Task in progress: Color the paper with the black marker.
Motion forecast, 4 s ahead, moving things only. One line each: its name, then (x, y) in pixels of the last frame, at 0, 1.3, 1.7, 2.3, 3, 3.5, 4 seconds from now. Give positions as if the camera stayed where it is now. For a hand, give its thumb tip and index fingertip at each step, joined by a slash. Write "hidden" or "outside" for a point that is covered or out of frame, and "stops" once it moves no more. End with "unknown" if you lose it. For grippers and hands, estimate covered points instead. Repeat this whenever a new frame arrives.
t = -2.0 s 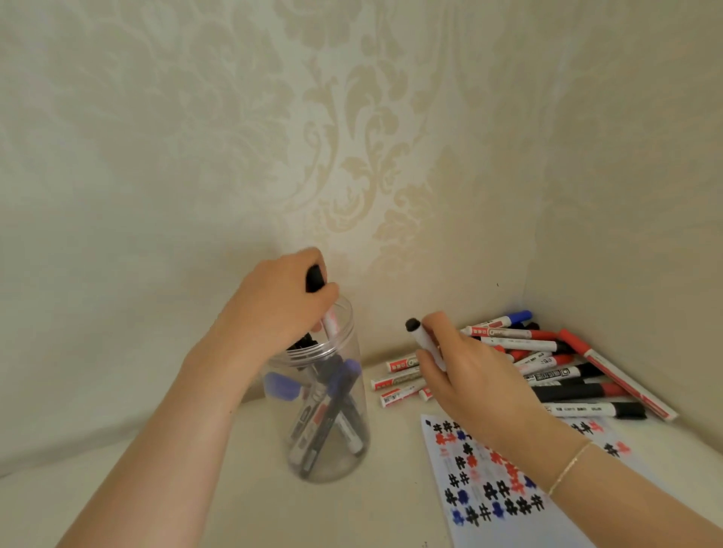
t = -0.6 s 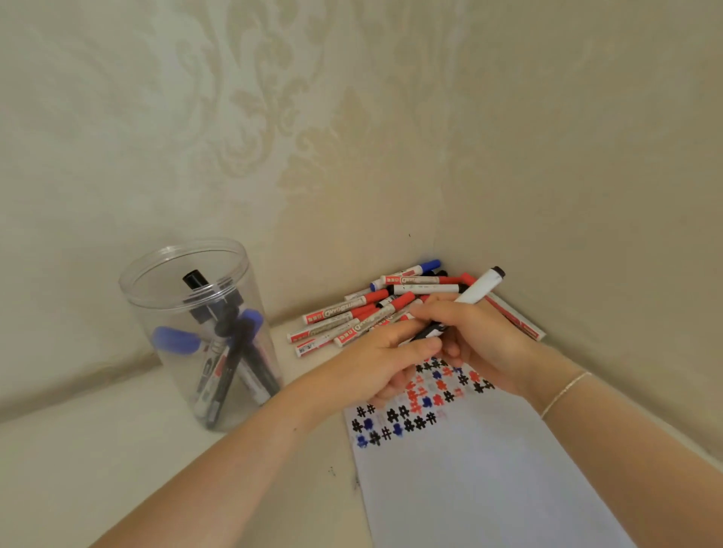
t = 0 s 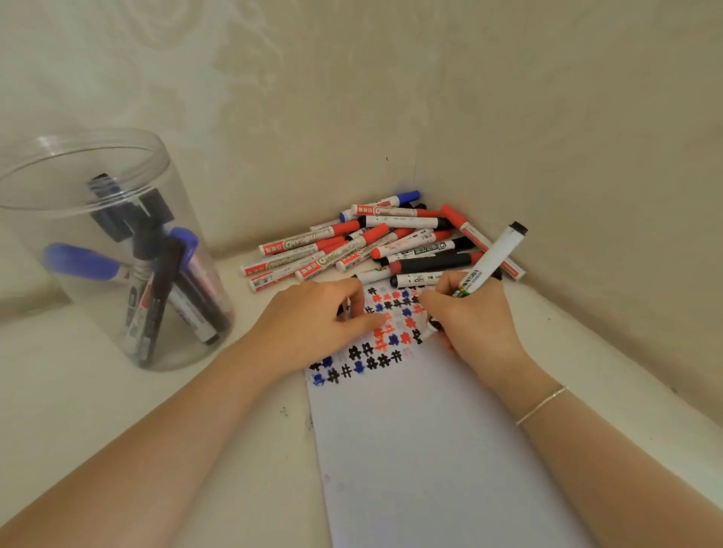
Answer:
black and white marker: (477, 277) (470, 280) (470, 279) (496, 285) (449, 294) (416, 302) (358, 226)
left hand: (390, 314)/(361, 317) (398, 323)/(351, 322) (397, 324)/(351, 321) (377, 301)/(392, 273) (402, 310)/(411, 292) (393, 279)/(396, 310) (340, 190)/(326, 193)
right hand: (425, 296)/(438, 307) (416, 300)/(438, 309) (418, 295)/(443, 306) (465, 250)/(447, 262) (437, 271)/(423, 282) (443, 255)/(450, 292) (396, 213)/(404, 231)

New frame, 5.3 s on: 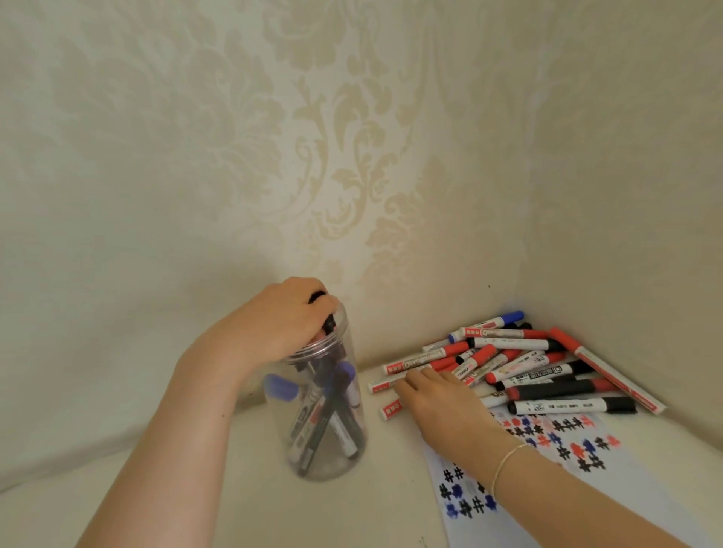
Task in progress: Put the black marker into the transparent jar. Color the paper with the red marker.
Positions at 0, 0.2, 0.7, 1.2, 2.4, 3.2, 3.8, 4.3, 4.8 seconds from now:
black and white marker: (337, 350) (343, 382) (340, 377) stops
red marker: (426, 358) (426, 358) (482, 320) (504, 355) (546, 394) (623, 414) (605, 419) stops
left hand: (336, 296)/(334, 320) (348, 346)/(344, 364) (467, 362)/(451, 346) (490, 374)/(502, 381) (533, 416)/(548, 444) (552, 487)/(525, 434) (560, 529)/(533, 438) stops
right hand: (443, 442)/(413, 413) (427, 425)/(404, 405) (476, 303)/(480, 305) (455, 352)/(469, 379) (498, 390)/(518, 426) (548, 412)/(580, 432) (560, 429)/(579, 442) (566, 430)/(593, 447) (554, 428)/(576, 447)

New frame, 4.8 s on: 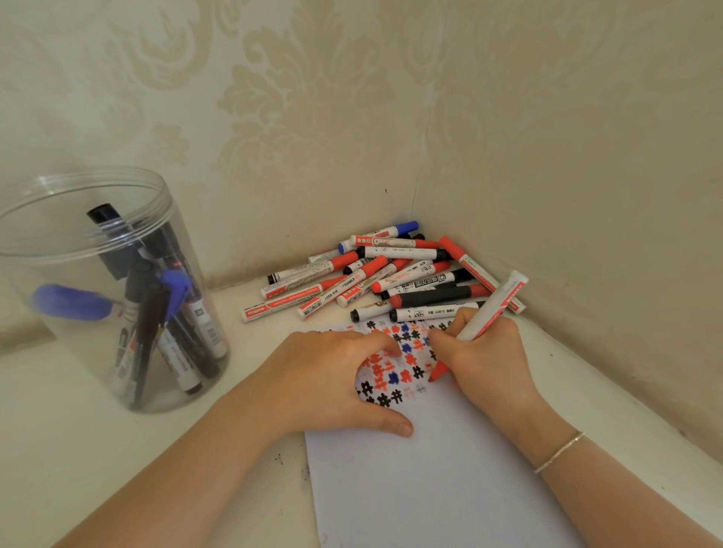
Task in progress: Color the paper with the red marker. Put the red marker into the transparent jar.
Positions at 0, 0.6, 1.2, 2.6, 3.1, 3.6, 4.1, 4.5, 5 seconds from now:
red marker: (480, 323) (512, 314) (493, 315) (418, 318) (413, 323) (343, 203) outside (150, 244) (177, 315)
red marker: (343, 287) (343, 287) (343, 287) (343, 287) (343, 287) (343, 287) (349, 279) (279, 238) (290, 221)
left hand: (424, 427)/(409, 343) (414, 406)/(404, 346) (392, 346)/(382, 320) (402, 317)/(406, 331) (396, 309)/(391, 336) (339, 172)/(307, 148) outside (167, 201)/(139, 195) (164, 197)/(151, 202)
right hand: (431, 334)/(448, 350) (450, 290)/(465, 315) (470, 291)/(472, 307) (451, 287)/(448, 312) (437, 297)/(436, 320) (366, 210)/(357, 227) (323, 301)/(292, 276) (268, 247)/(263, 231) (310, 186)/(319, 179)

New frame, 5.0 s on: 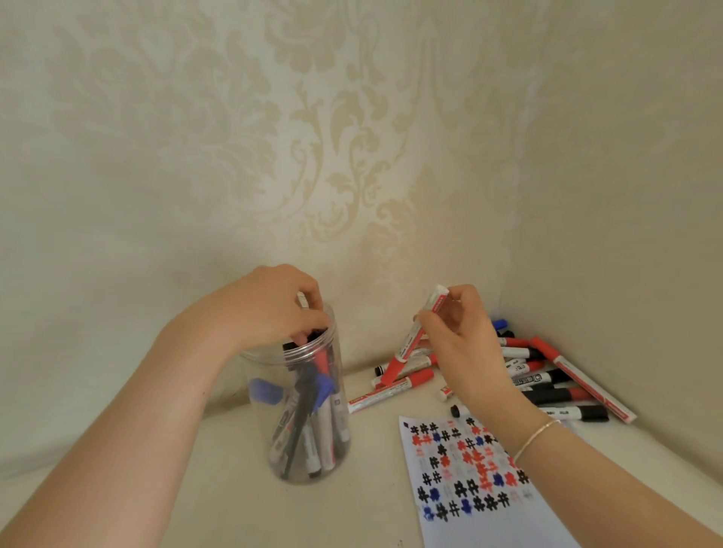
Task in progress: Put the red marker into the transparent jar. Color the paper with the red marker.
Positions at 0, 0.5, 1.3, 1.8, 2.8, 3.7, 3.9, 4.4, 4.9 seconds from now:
red marker: (415, 336) (483, 336) (600, 401) (603, 430) (597, 428) (630, 431) (597, 433) (564, 434) (533, 432)
left hand: (328, 316)/(321, 321) (467, 357)/(468, 364) (502, 407)/(479, 415) (528, 462)/(469, 447) (527, 464)/(467, 449) (492, 417)/(509, 411) (523, 448)/(513, 418) (518, 452)/(512, 434) (505, 410)/(516, 443)
right hand: (423, 305)/(429, 299) (469, 319)/(476, 324) (542, 372)/(545, 396) (549, 436)/(566, 451) (547, 437)/(564, 455) (567, 398)/(578, 412) (574, 401)/(560, 414) (544, 414)/(555, 429) (546, 400)/(546, 425)

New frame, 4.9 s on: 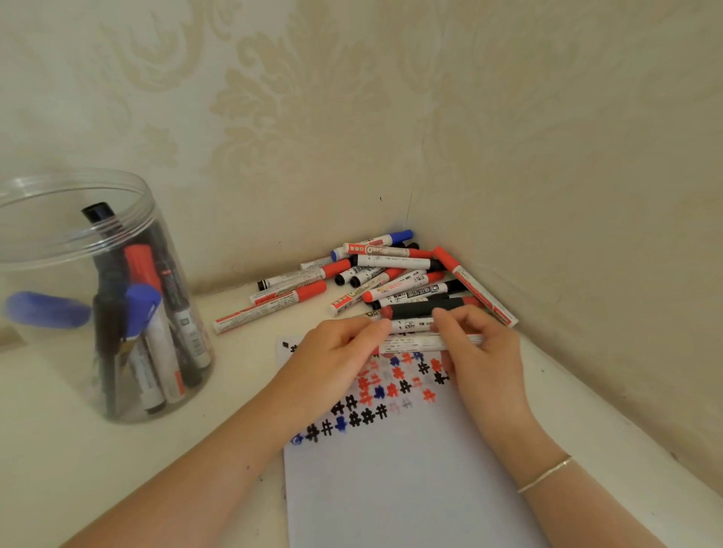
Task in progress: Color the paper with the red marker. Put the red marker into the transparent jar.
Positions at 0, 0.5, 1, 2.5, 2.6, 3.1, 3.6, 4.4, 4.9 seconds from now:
red marker: (418, 342) (403, 345) (253, 72) hidden (119, 322) stops
red marker: (270, 307) (270, 307) (270, 307) (299, 198) (328, 198) (382, 260) (405, 278) (502, 332) (492, 330)
left hand: (394, 321)/(402, 354) (377, 314)/(385, 352) (282, 63)/outside (192, 57)/(236, 54) (274, 157)/(298, 127) (373, 298)/(377, 300) (381, 314)/(383, 335) (390, 364)/(408, 363) (388, 367)/(402, 367)
right hand: (438, 309)/(435, 334) (414, 312)/(435, 353) (317, 162)/(335, 185) (304, 207)/(307, 205) (327, 209)/(321, 202) (352, 269)/(356, 272) (363, 269)/(356, 293) (447, 338)/(465, 353) (449, 343)/(469, 360)

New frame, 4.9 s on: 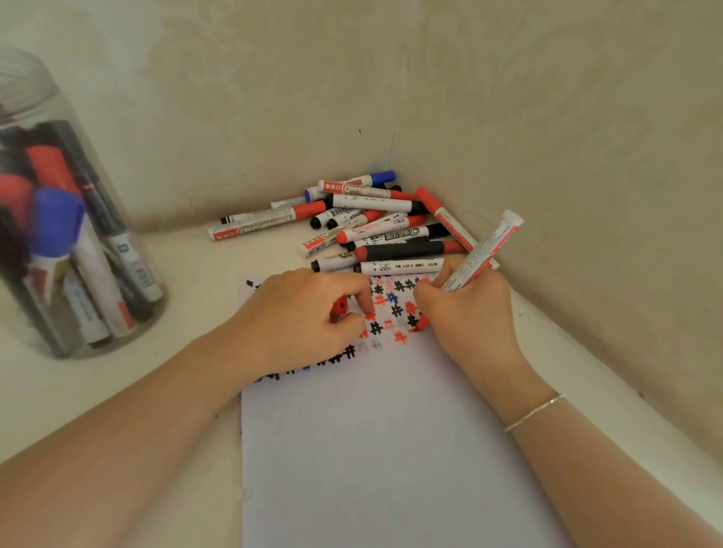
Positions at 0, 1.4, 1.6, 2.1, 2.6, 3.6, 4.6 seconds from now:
red marker: (470, 268) (485, 270) (470, 276) (417, 273) (404, 264) hidden outside
red marker: (267, 221) (267, 221) (267, 221) (267, 221) (267, 221) (265, 234) (306, 118)
left hand: (360, 309)/(375, 309) (372, 293)/(381, 258) (386, 313)/(376, 285) (379, 289)/(393, 269) (387, 259)/(389, 269) unknown
right hand: (426, 287)/(445, 301) (451, 242)/(439, 253) (445, 249)/(451, 271) (466, 227)/(407, 256) (427, 227)/(440, 265) (292, 291)/(264, 257) (279, 101)/(280, 101)

